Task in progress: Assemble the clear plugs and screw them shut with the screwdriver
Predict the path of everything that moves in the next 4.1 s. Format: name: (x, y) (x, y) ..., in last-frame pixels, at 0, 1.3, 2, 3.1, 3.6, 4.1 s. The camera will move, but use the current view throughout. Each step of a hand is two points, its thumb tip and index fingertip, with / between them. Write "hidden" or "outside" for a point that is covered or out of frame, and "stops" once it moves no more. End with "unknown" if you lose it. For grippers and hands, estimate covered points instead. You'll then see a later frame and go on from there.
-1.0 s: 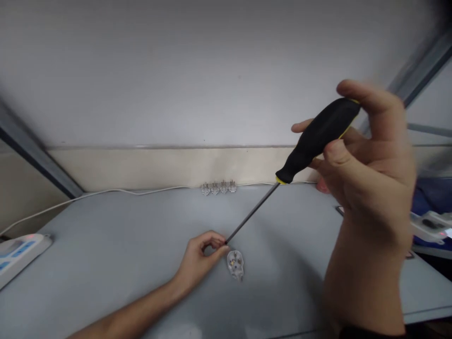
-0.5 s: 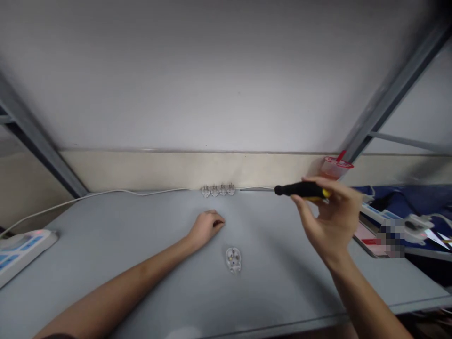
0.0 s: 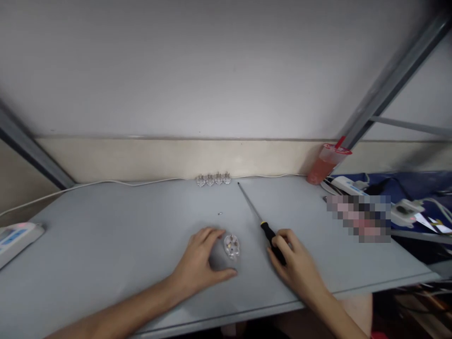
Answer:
black and yellow screwdriver: (267, 230) (254, 230) stops
clear plug housing: (232, 246) (226, 242) (221, 237) (228, 264) (226, 256) (227, 259)
white plug cover: (232, 248) (219, 246) (214, 224) stops
brass plug pin: hidden (230, 233) hidden (226, 252) (227, 230) (228, 226)
brass plug pin: hidden hidden (219, 239) (226, 264) (223, 259) (224, 254)
brass plug pin: hidden hidden (224, 234) (231, 259) (230, 255) (229, 254)
left hand: (230, 269)/(227, 234) (219, 258)/(225, 232) (224, 251)/(224, 220) (223, 277)/(234, 250) (221, 273)/(231, 243) (223, 268)/(228, 247)
right hand: (273, 250)/(274, 248) (224, 236)/(223, 233) (226, 231)/(218, 224) (230, 249)/(224, 254) (229, 229)/(229, 234) (228, 245)/(224, 244)

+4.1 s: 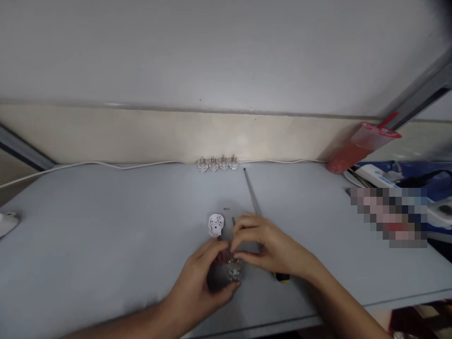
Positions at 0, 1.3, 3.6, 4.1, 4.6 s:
brass plug pin: (230, 260) (230, 232) stops
brass plug pin: (237, 263) (233, 254) (245, 241) (243, 240) (244, 259)
left hand: (230, 278)/(236, 255) (230, 270)/(232, 244) (224, 285)/(222, 251) (226, 277)/(230, 253) (233, 279)/(226, 251)
right hand: (236, 253)/(232, 252) (240, 255)/(240, 255) (326, 287)/(319, 268) (249, 242)/(247, 244) (254, 266)/(249, 268)

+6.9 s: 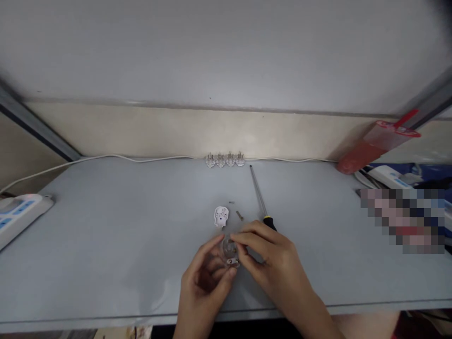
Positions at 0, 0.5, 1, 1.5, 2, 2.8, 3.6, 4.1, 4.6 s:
clear plug housing: (230, 251) (231, 249) (231, 248) (230, 248) (234, 245) (249, 238) (244, 241) (238, 250) (239, 248)
white plug cover: (221, 217) (221, 217) (221, 217) (221, 217) (221, 217) (221, 224) (225, 248) (229, 250) (231, 248)
brass plug pin: (239, 216) (241, 216) (232, 232) (232, 234) (232, 236) (247, 229) (243, 233) (246, 237) (247, 236)
brass plug pin: (230, 241) (229, 248) (227, 248) (228, 247) (228, 245) (244, 237) (239, 240) hidden hidden
brass plug pin: (235, 250) (235, 249) (236, 247) (237, 246) (239, 245) (253, 239) (248, 243) hidden hidden
left hand: (235, 266)/(226, 238) (234, 264)/(225, 237) (232, 264)/(223, 236) (235, 263)/(226, 235) (233, 260)/(225, 229) (219, 249)/(227, 230) (225, 265)/(228, 236) (231, 265)/(237, 237) (234, 261)/(242, 234)
right hand: (240, 246)/(230, 245) (248, 220)/(245, 222) (239, 233)/(233, 233) (237, 262)/(228, 260) (259, 232)/(247, 221) (256, 236)/(245, 228) (252, 237)/(243, 233) (239, 244)/(234, 237) (239, 241)/(235, 237)

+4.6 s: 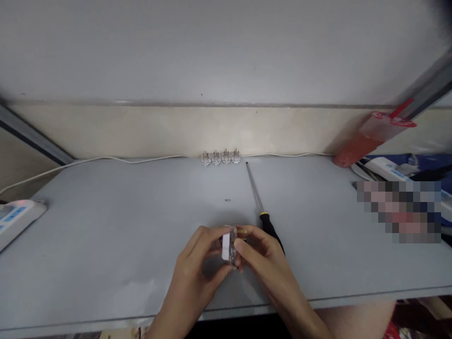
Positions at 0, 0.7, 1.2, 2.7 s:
white plug cover: (226, 247) (223, 241) (224, 239) (226, 237)
brass plug pin: (242, 234) (240, 236) (241, 234) (224, 243)
left hand: (228, 260)/(235, 233) (232, 253)/(225, 228) (234, 252)/(226, 229) (228, 242)/(232, 231)
right hand: (233, 240)/(229, 235) (233, 248)/(229, 228) (235, 250)/(232, 226) (243, 245)/(233, 238)

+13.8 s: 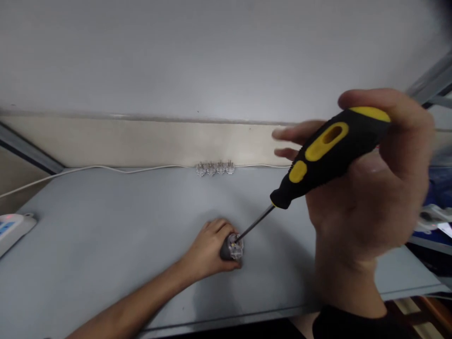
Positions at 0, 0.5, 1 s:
black and yellow screwdriver: (284, 195) (300, 203) (299, 196)
small screw: (234, 243) (236, 246) (245, 254)

